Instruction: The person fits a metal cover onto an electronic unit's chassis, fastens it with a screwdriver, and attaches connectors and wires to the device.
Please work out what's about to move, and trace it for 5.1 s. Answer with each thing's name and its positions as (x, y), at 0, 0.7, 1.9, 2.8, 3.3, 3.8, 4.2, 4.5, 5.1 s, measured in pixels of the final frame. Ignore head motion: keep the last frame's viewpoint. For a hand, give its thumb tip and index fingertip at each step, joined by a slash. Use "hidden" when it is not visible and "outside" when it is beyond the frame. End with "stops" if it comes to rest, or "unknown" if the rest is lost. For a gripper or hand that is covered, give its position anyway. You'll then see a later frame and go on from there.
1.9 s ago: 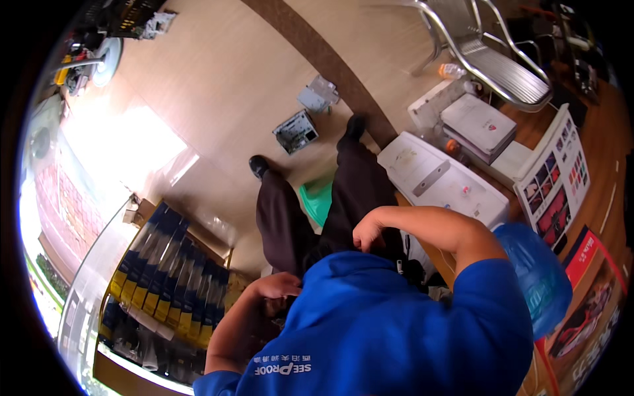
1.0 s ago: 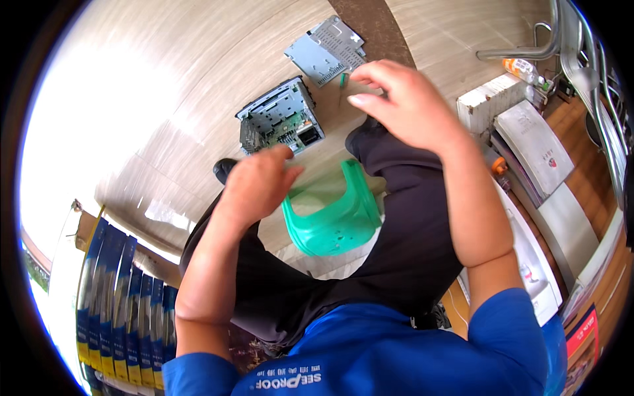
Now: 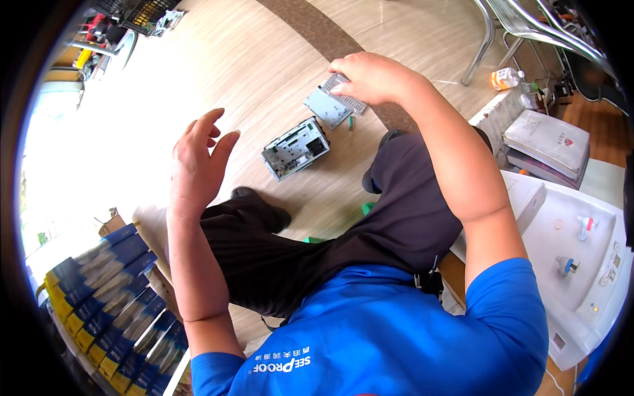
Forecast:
metal electronic unit chassis: (295, 148) (295, 148) (312, 169) (321, 303) (319, 296) (339, 309) (373, 293) (369, 267) (370, 260)
green-handled screwdriver: (351, 124) (351, 124) (346, 151) hidden hidden hidden hidden hidden hidden
left hand: (230, 134)/(219, 111) (279, 129)/(269, 106) (348, 126)/(335, 108) (367, 259)/(358, 242) (362, 261)/(352, 246) (382, 272)/(374, 256) (416, 276)/(413, 259) (431, 283)/(428, 266) (435, 278)/(434, 261)
right hand: (340, 89)/(337, 75) (360, 159)/(364, 159) (345, 157)/(332, 152) (328, 290)/(322, 288) (325, 274)/(321, 266) (335, 262)/(331, 252) (344, 255)/(341, 244) (353, 248)/(351, 236) (366, 232)/(365, 218)

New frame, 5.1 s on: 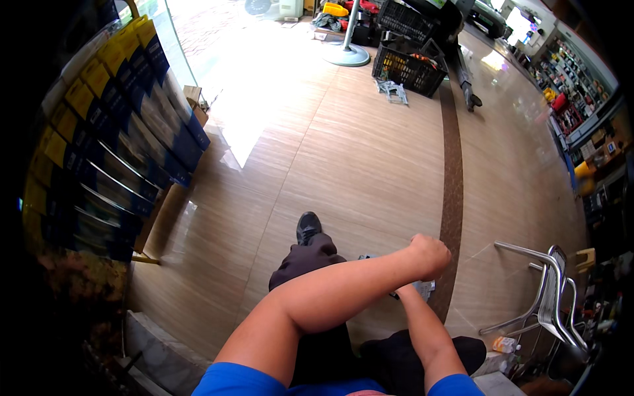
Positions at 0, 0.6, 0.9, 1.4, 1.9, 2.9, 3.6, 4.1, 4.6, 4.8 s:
metal electronic unit chassis: (371, 260) (336, 173) (313, 158) (313, 158) (313, 158) (313, 158) (313, 158) (313, 158) (289, 275) (301, 270)
green-handled screwdriver: hidden (374, 155) (376, 137) (332, 143) (328, 137) (310, 145) hidden hidden hidden hidden
left hand: (435, 278)/(434, 261) (370, 141)/(362, 118) (331, 135)/(325, 110) (307, 135)/(297, 117) (294, 155)/(290, 127) (288, 157)/(278, 141) (260, 285)/(250, 268) (280, 286)/(271, 272) (282, 299)/(275, 290) (294, 296)/(289, 285)
right hand: (367, 232)/(366, 219) (359, 159)/(365, 146) (367, 136)/(367, 139) (328, 146)/(330, 140) (329, 141)/(328, 134) (311, 147)/(315, 143) (261, 275)/(260, 269) (294, 288)/(295, 283) (300, 273)/(297, 270) (312, 271)/(307, 265)

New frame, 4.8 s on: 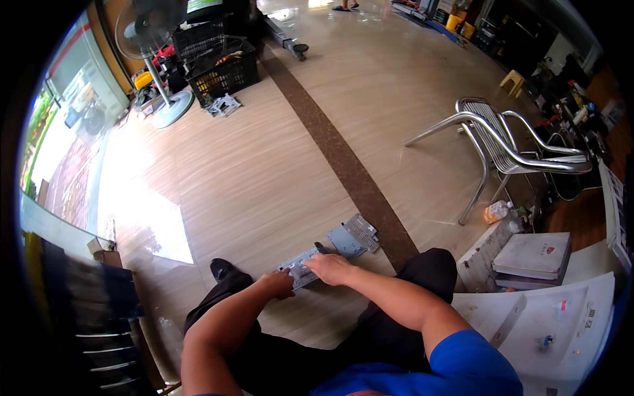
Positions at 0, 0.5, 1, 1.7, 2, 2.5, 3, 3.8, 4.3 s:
metal electronic unit chassis: (300, 269) (313, 259) (322, 216) (308, 162) (305, 165) (298, 164) (286, 172) (274, 180) (284, 210)
green-handled screwdriver: hidden (327, 251) (333, 211) (325, 154) (320, 157) (312, 156) (299, 165) (284, 174) (295, 203)
left hand: (293, 296)/(288, 285) (304, 278)/(299, 268) (310, 232)/(306, 220) (293, 177)/(289, 162) (292, 180)/(287, 165) (286, 180)/(281, 164) (275, 188)/(270, 172) (263, 197)/(258, 184) (277, 227)/(269, 215)
right hand: (311, 271)/(306, 265) (323, 255)/(325, 248) (335, 213)/(329, 205) (318, 157)/(319, 152) (318, 157)/(312, 154) (309, 157)/(305, 153) (293, 171)/(291, 167) (278, 178)/(276, 172) (290, 207)/(287, 201)

